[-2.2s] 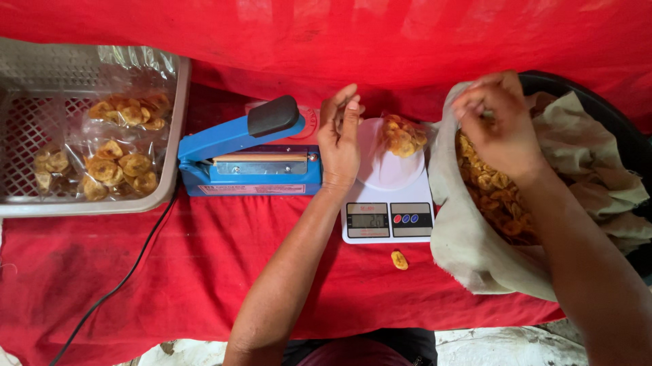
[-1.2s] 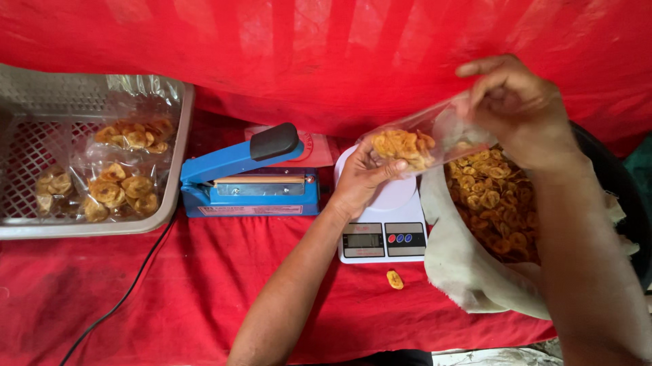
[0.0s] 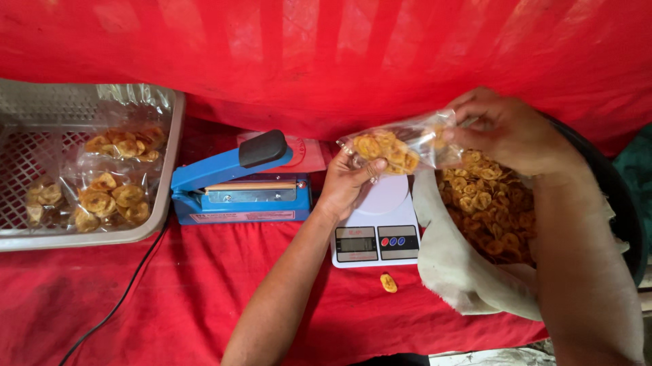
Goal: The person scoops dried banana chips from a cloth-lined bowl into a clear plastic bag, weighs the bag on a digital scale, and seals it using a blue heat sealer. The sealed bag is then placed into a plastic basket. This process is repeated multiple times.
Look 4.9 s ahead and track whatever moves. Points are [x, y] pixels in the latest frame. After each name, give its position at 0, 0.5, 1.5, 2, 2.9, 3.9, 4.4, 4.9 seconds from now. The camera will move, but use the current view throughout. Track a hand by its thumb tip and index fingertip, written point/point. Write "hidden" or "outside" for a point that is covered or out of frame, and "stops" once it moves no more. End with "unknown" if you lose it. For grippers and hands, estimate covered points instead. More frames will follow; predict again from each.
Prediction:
clear plastic bag of banana chips: [395, 148] [390, 140] [373, 174] [373, 168] [373, 168] [407, 164] [396, 159] [409, 115]
left hand: [382, 163]/[378, 137] [376, 157]/[370, 134] [338, 136]/[329, 114] [333, 135]/[329, 116] [334, 134]/[332, 116] [347, 144]/[356, 116] [389, 179]/[389, 149] [363, 152]/[358, 115]
right hand: [446, 133]/[442, 123] [500, 123]/[497, 105] [385, 199]/[390, 178] [443, 107]/[444, 91] [425, 125]/[431, 121] [444, 116]/[436, 112] [424, 127]/[424, 120] [466, 89]/[478, 94]

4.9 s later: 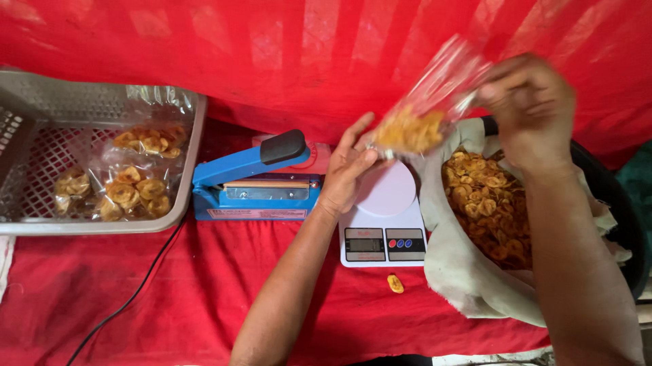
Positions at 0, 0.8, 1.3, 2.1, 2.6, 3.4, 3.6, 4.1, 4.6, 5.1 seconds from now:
clear plastic bag of banana chips: [420, 117] [401, 142] [418, 142] [401, 149] [404, 139] [394, 145] [395, 148] [395, 145] [391, 148] [393, 154]
left hand: [374, 153]/[370, 117] [388, 168]/[382, 126] [398, 174]/[393, 130] [399, 181]/[395, 140] [390, 166]/[383, 125] [397, 164]/[396, 145] [385, 154]/[390, 140] [368, 138]/[384, 136] [371, 134]/[379, 131] [370, 133]/[374, 130]
right hand: [477, 92]/[488, 97] [437, 114]/[444, 112] [435, 136]/[440, 126] [437, 126]/[438, 120] [437, 134]/[436, 122] [416, 145]/[413, 136] [414, 145]/[417, 140] [418, 134]/[412, 130] [420, 133]/[414, 129] [420, 129]/[418, 128]

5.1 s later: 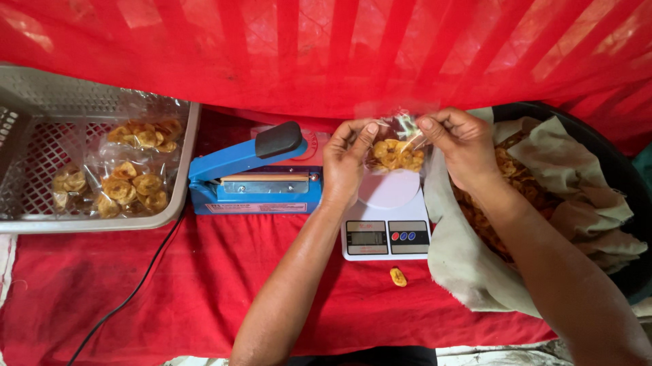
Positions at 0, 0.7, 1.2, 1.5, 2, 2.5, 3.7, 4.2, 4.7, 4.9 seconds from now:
clear plastic bag of banana chips: [396, 149] [421, 184] [405, 169] [370, 176] [308, 178] [261, 182] [261, 189] [262, 192] [266, 197] [266, 196]
blue heat sealer with black-handled lever: [255, 174] [255, 174] [255, 174] [255, 174] [255, 174] [255, 174] [255, 174] [255, 174] [255, 187] [259, 187]
left hand: [371, 128]/[375, 125] [406, 146]/[415, 139] [377, 162]/[347, 127] [327, 182]/[324, 170] [292, 203]/[279, 178] [269, 220]/[255, 188] [276, 213]/[244, 198] stops
right hand: [424, 123]/[422, 122] [412, 145]/[374, 173] [418, 151]/[372, 146] [358, 150]/[352, 132] [284, 160]/[275, 124] [255, 154]/[242, 132] [244, 163]/[228, 143] [238, 95]/[225, 95] [244, 170]/[215, 162] [260, 172]/[232, 165]

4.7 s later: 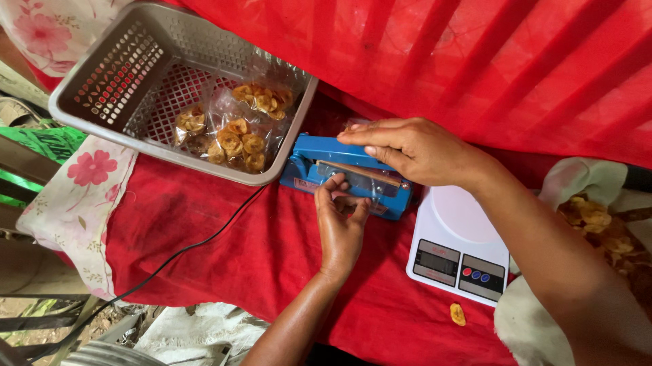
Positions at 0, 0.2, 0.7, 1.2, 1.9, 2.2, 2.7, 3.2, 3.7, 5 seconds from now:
clear plastic bag of banana chips: [363, 183] [363, 182] [358, 135] stops
right hand: [367, 152]/[343, 137] [375, 158]/[351, 144] [376, 163]/[352, 150] stops

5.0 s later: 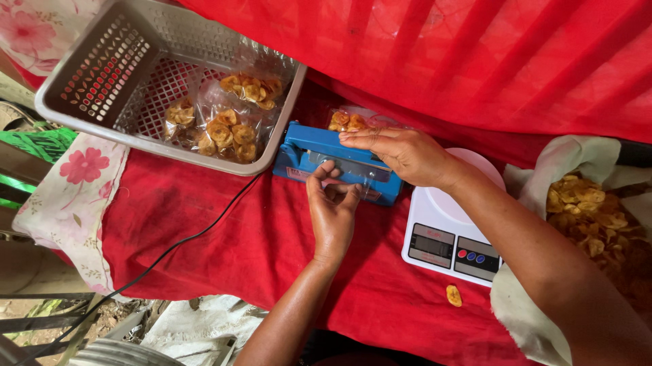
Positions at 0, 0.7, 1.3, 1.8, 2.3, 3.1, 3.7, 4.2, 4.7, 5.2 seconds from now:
clear plastic bag of banana chips: [348, 123] [348, 123] [357, 151] [353, 112] [461, 170] [472, 135] [465, 142] [465, 145] [471, 176] [413, 153]
left hand: [358, 187]/[333, 165] [359, 187]/[333, 165] [360, 189]/[334, 167] [364, 191]/[339, 167] [425, 199]/[428, 158] [462, 137]/[463, 131] [455, 142]/[457, 135] [456, 144]/[456, 138] [445, 148]/[434, 125] [386, 191]/[383, 171]
right hand: [369, 152]/[346, 140] [370, 152]/[346, 140] [436, 63]/[406, 66] [375, 115]/[367, 113] [475, 166]/[449, 139] [480, 140]/[473, 130] [477, 143]/[467, 138] [475, 144]/[465, 138] [492, 177]/[476, 146] [418, 121]/[410, 106]

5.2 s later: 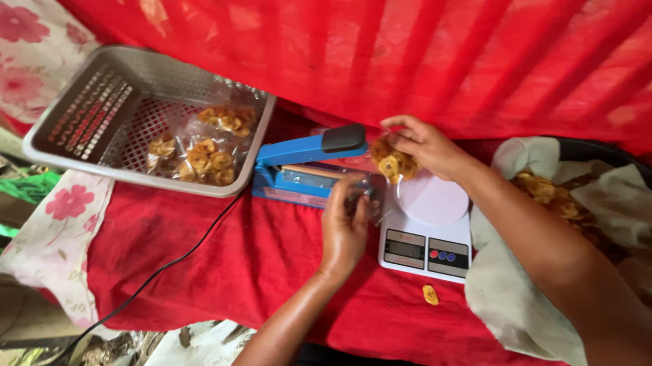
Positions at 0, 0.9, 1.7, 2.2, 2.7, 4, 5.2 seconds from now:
clear plastic bag of banana chips: [388, 167] [334, 182] [332, 182] [333, 184] [324, 147] stops
blue heat sealer with black-handled lever: [314, 168] [314, 168] [314, 168] [314, 179] stops
left hand: [365, 202]/[361, 184] [334, 198]/[331, 190] stops
right hand: [392, 138]/[384, 126] [316, 137]/[311, 133] [334, 99]/[324, 98] [324, 164]/[304, 151] [347, 171]/[321, 161] stops

